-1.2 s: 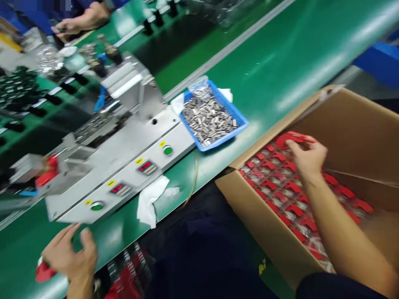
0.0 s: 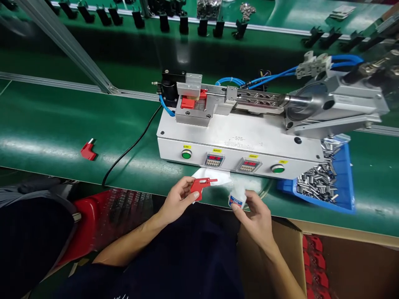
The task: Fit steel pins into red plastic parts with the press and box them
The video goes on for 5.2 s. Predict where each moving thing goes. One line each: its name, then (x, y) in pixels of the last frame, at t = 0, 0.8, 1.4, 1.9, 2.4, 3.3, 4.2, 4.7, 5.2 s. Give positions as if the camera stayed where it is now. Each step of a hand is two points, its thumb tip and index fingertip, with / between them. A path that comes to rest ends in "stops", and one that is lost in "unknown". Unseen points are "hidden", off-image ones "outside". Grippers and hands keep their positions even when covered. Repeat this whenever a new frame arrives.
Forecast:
small white glue bottle: (238, 196) (228, 202) (218, 202) stops
clear tray of red parts: (315, 266) (315, 266) (315, 266) (315, 266) (315, 266) hidden outside outside outside
right hand: (232, 199)/(233, 196) (227, 202)/(227, 206) (234, 218)/(239, 203) (362, 256)/(359, 244) (384, 294)/(366, 282) unknown

